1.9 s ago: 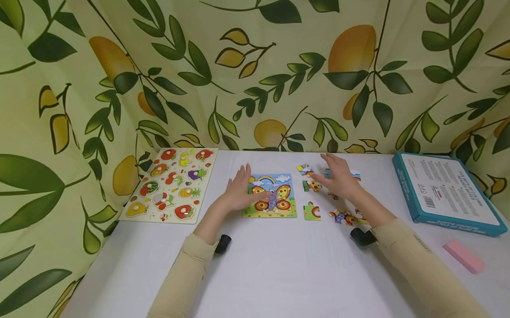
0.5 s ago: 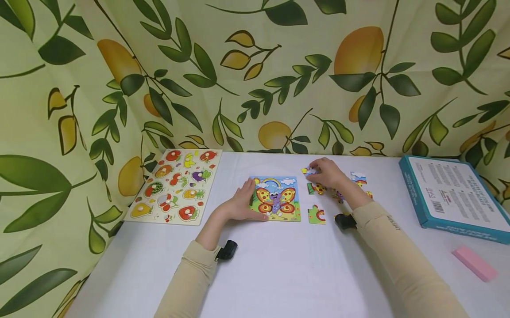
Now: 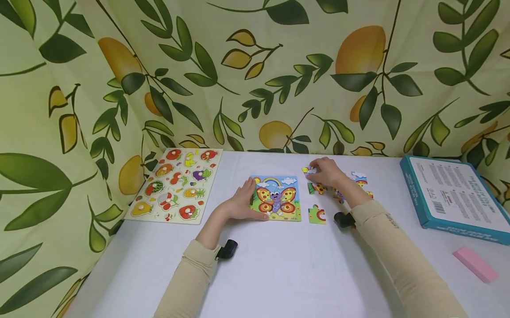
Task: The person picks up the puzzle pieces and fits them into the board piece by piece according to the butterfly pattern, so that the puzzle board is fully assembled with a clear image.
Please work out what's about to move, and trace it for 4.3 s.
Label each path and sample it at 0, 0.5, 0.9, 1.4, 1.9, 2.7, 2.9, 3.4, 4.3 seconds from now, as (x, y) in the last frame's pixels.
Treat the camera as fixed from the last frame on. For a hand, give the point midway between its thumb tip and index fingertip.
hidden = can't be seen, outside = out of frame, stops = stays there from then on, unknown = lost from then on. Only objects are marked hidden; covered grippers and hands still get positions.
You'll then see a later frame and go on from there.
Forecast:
sun puzzle piece: (309, 170) (312, 170) (310, 164) (269, 174) (261, 179) stops
right hand: (313, 170) (314, 172) (308, 164) (272, 173) (264, 177) (264, 183) stops

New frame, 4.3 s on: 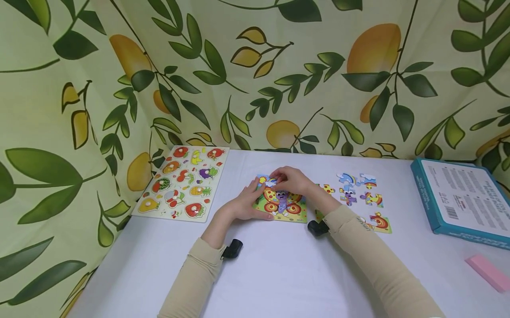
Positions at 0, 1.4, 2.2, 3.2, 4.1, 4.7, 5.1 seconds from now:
rainbow puzzle piece: (347, 178) (346, 177) (326, 173) (277, 184) stops
right hand: (273, 184) (352, 177) (333, 167) (282, 177) (282, 179) (283, 180) (286, 185)

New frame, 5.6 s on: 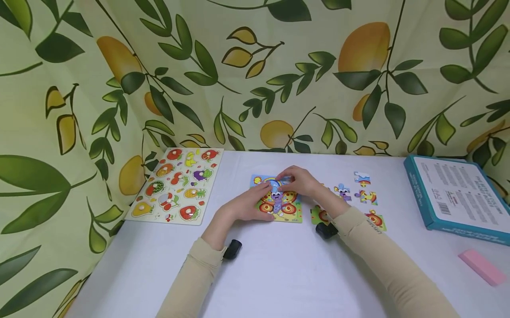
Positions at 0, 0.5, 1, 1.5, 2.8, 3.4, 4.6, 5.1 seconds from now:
cloud puzzle piece: (362, 177) (362, 177) (362, 176) (364, 175) (289, 181) stops
left hand: (276, 203) (278, 203) (281, 202) (282, 203) (285, 203) (286, 205) unknown
right hand: (280, 185) (290, 179) (365, 175) (371, 177) (298, 179) (296, 181) (294, 179) (292, 186)

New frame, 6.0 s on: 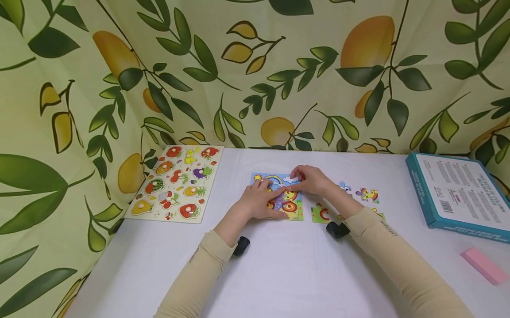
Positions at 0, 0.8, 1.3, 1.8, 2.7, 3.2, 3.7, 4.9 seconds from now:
green-edged yellow wing puzzle piece: hidden (320, 186) (312, 180) (280, 190) (263, 190) stops
left hand: (289, 202) (290, 201) (286, 198) (260, 199) stops
right hand: (293, 184) (328, 188) (321, 178) (289, 186) (269, 188) (269, 188) (269, 188) (268, 193)

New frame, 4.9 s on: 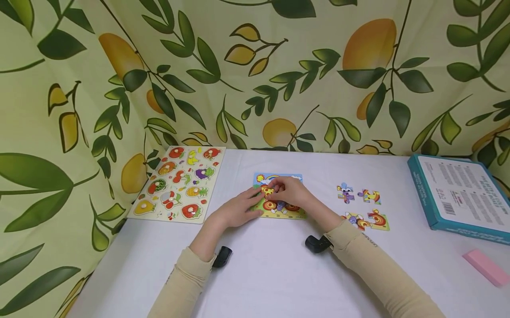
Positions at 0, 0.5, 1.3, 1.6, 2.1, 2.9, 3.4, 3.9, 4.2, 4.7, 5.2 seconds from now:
purple butterfly face puzzle piece: (345, 192) (345, 192) (346, 190) (332, 188) (286, 194) (279, 195) stops
right hand: (270, 194) (300, 181) (351, 192) (340, 182) (298, 186) (284, 189) stops

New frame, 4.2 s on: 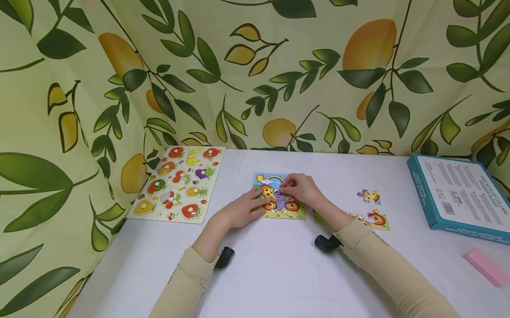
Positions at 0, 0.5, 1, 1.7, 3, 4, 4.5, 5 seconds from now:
yellow wing puzzle piece with purple tab: (369, 195) (369, 195) (369, 195) (369, 195) (292, 191) stops
left hand: (271, 207) (271, 207) (278, 205) (282, 204) stops
right hand: (284, 190) (284, 190) (283, 191) (360, 186) (301, 188) (300, 190) (299, 192) (299, 196)

